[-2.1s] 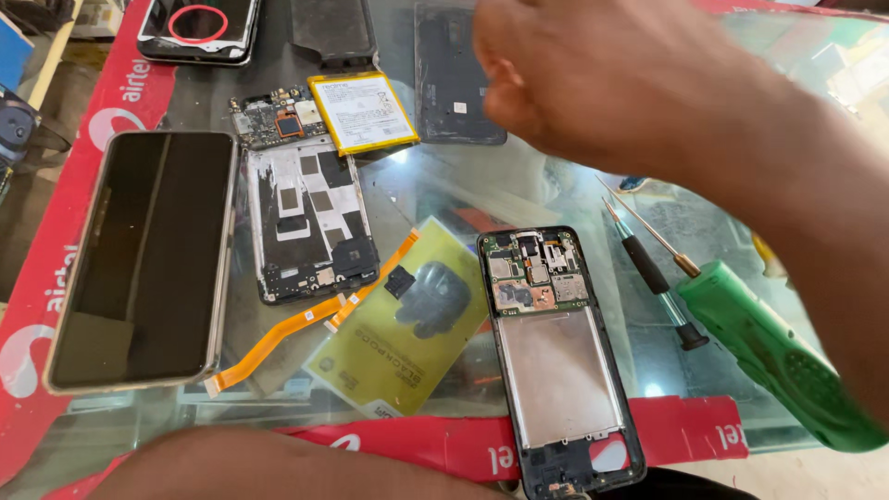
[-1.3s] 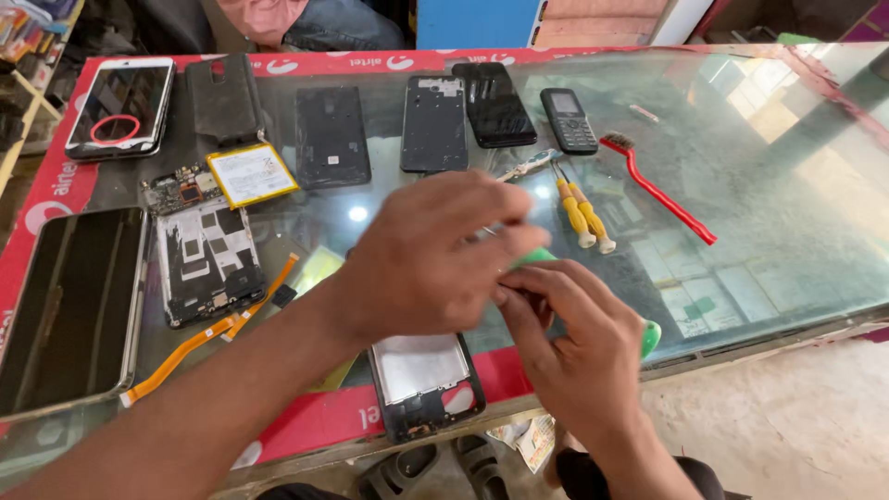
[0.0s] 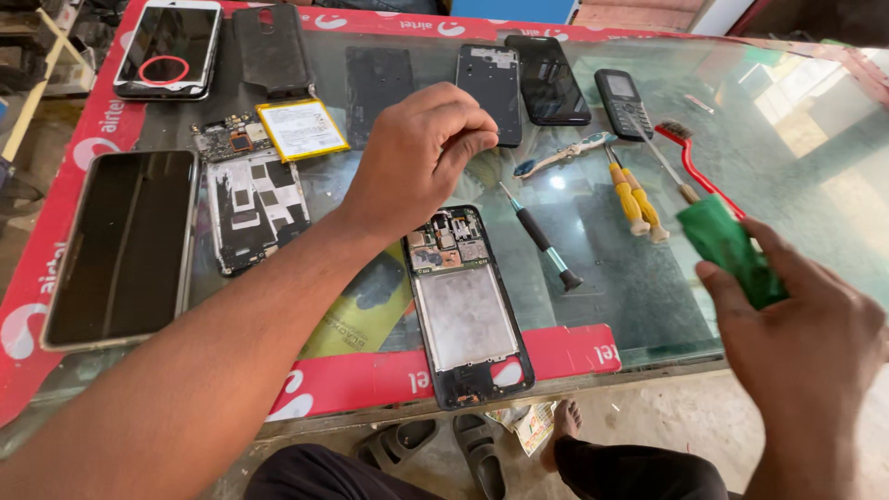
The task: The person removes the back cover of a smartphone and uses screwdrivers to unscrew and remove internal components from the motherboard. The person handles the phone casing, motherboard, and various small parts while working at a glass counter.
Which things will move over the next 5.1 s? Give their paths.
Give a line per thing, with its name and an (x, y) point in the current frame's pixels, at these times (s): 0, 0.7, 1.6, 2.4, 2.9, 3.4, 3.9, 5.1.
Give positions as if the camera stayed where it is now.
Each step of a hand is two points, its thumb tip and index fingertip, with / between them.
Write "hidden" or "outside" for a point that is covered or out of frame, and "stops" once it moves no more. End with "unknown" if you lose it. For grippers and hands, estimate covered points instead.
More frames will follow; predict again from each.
large green-handled screwdriver: (718, 233) (682, 280) stops
black and teal precision screwdriver: (538, 236) (538, 236) (538, 236) (505, 94) (461, 131) (443, 134) (432, 142) (423, 147)
left hand: (490, 141)/(485, 134) (456, 145)/(459, 140) (436, 164)/(439, 157) (392, 164)/(392, 157) (370, 196)/(370, 187) (344, 192)/(352, 189) (327, 203)/(336, 195) (316, 200)/(317, 200)
right hand: (691, 270)/(735, 225) (598, 275)/(618, 244) (514, 292)/(541, 275) (536, 56)/(523, 68) (466, 121)/(467, 102) (450, 131)/(436, 132) (432, 131)/(420, 120) (422, 156)/(422, 150)

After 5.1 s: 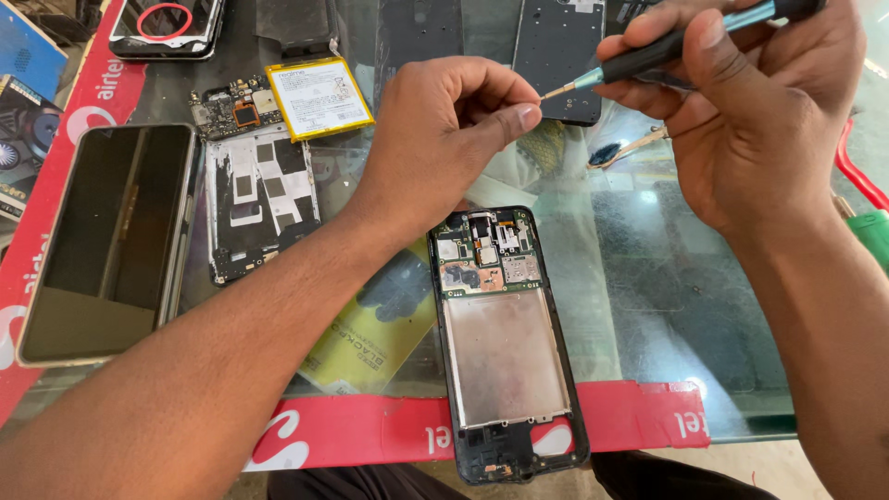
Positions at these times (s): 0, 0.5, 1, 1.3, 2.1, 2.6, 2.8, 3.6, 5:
black and teal precision screwdriver: (667, 49) (648, 68) (675, 52) (673, 55) (672, 57) (672, 55) (678, 54) (654, 101) (558, 197)
opened smartphone frame with motherboard: (506, 343) (506, 343) (506, 343) (506, 343) (506, 343) (506, 343) (506, 343) (490, 346) (482, 349)
tiny screw: hidden hidden (535, 100) (534, 102) (534, 105) (534, 104) (542, 99) (553, 190) (492, 293)
left hand: (532, 111)/(530, 112) (513, 118)/(512, 124) (529, 111)/(531, 97) (530, 111)/(526, 99) (529, 120)/(526, 105) (526, 113)/(516, 94) (482, 88)/(481, 103) (482, 282)/(507, 221) (473, 279)/(493, 227)
right hand: (714, 46)/(706, 40) (674, 58)/(704, 53) (712, 37)/(743, 36) (708, 49)/(742, 42) (704, 45)/(738, 40) (703, 37)/(713, 46) (718, 31)/(707, 47) (720, 82)/(669, 109) (538, 212)/(568, 102)

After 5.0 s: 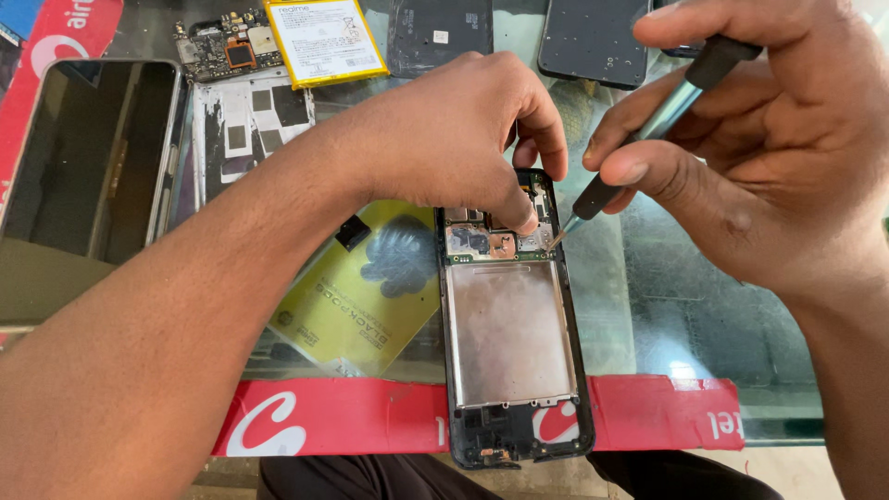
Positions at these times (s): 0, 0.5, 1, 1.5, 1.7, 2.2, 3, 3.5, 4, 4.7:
black and teal precision screwdriver: (643, 139) (643, 145) (631, 155) (642, 149) (649, 150) (658, 146) (591, 235) stops
yellow screwdriver with dark shaft: hidden hidden hidden hidden hidden hidden (814, 197) (814, 197) outside (648, 111)
right hand: (613, 158)/(669, 24) (604, 179)/(655, 36) (592, 206)/(676, 22) (603, 193)/(681, 36) (607, 184)/(677, 42) (626, 164)/(694, 27) (876, 144)/outside (830, 277)/(875, 238) outside (701, 73)/outside

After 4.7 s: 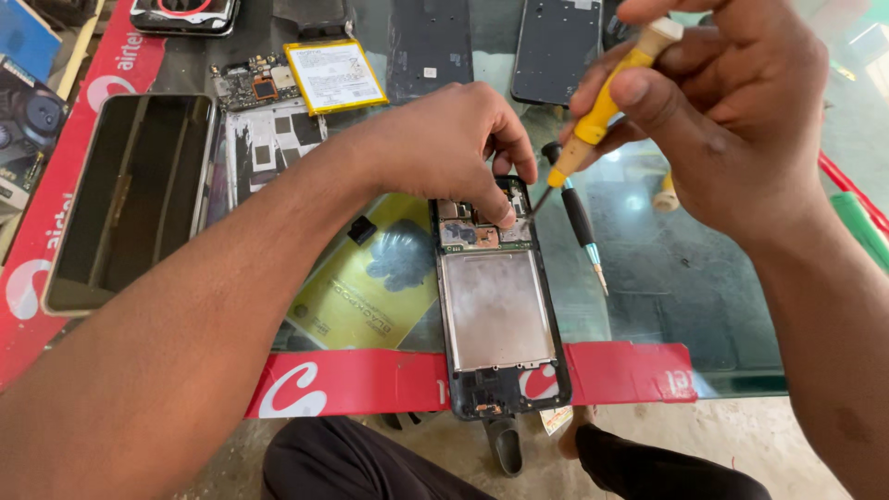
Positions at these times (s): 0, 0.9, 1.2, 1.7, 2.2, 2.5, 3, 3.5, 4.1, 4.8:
yellow screwdriver with dark shaft: (600, 114) (576, 159) (573, 160) (568, 165) (561, 170) (557, 174) (543, 182) (523, 196) (517, 203) (530, 193)
opened smartphone frame with motherboard: (497, 296) (485, 308) (484, 308) (479, 312) (473, 314) (472, 315) (468, 318) stops
left hand: (496, 226)/(517, 185) (484, 238)/(504, 195) (484, 238)/(504, 196) (477, 243)/(499, 200) (473, 245)/(494, 202) unknown
right hand: (632, 77)/(649, 4) (595, 143)/(607, 91) (592, 144)/(603, 94) (587, 150)/(603, 105) (582, 150)/(595, 104) (577, 158)/(588, 108) (536, 202)/(555, 95) (522, 245)/(569, 132) (517, 251)/(555, 147) (519, 254)/(598, 125)

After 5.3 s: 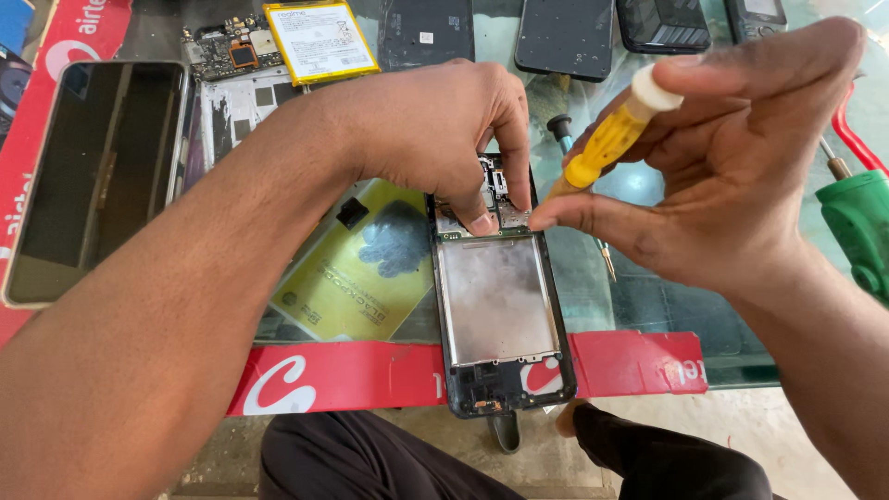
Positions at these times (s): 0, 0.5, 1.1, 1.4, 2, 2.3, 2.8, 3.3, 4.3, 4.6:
yellow screwdriver with dark shaft: (597, 151) (564, 183) (614, 135) (610, 139) (595, 165) (599, 162) (632, 222) stops
yellow screwdriver with silver shaft: hidden hidden hidden hidden hidden hidden (716, 158) (829, 139) (630, 172) (629, 174)
right hand: (563, 205)/(677, 69) (551, 257)/(617, 108) (582, 169)/(687, 66) (576, 170)/(690, 62) (566, 220)/(678, 87) (576, 209)/(691, 71) (729, 164)/(688, 135) (787, 150)/(835, 105) (673, 178)/(731, 142) (675, 179)/(729, 144)

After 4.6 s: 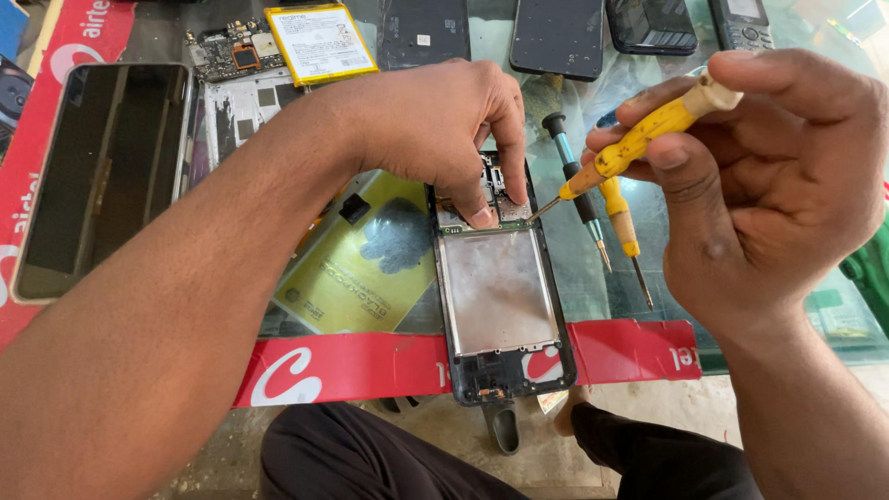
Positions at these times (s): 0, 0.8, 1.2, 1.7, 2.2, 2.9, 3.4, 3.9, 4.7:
yellow screwdriver with silver shaft: (628, 146) (599, 151) (609, 146) (620, 136) (621, 146) (611, 142) (628, 135) (624, 138) (771, 100)
opened smartphone frame with motherboard: (499, 276) (501, 274) (502, 271) (506, 267) (509, 264) (508, 265) (509, 265) (509, 261) (502, 266)
left hand: (473, 237)/(519, 197) (477, 228)/(518, 196) (478, 226)/(520, 191) (482, 220)/(524, 186) (482, 220)/(525, 186) (484, 219)/(526, 184) (484, 220)/(528, 186) (485, 217)/(527, 184) (485, 222)/(537, 182)
right hand: (674, 149)/(728, 110) (565, 194)/(683, 77) (560, 195)/(695, 71) (565, 200)/(694, 83) (575, 190)/(710, 77) (577, 186)/(705, 83) (570, 188)/(708, 73) (576, 190)/(733, 97) (677, 124)/outside

